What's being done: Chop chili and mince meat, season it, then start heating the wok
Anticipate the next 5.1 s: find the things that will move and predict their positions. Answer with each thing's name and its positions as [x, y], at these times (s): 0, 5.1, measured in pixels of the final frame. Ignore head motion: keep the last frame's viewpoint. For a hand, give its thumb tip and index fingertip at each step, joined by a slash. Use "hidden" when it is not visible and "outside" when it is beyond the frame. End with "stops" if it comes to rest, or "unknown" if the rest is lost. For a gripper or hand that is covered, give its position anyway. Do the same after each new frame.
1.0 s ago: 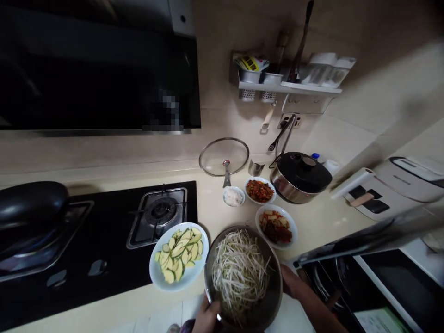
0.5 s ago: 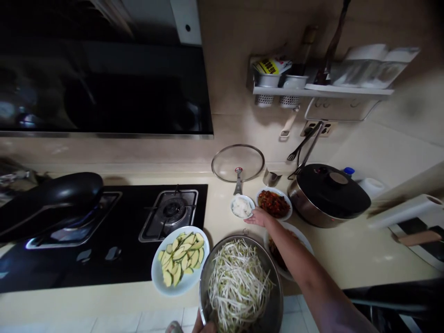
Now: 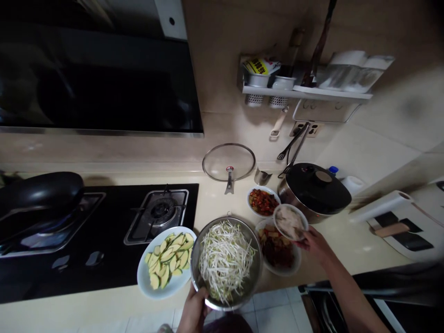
right hand: [297, 230]/[297, 225] outside

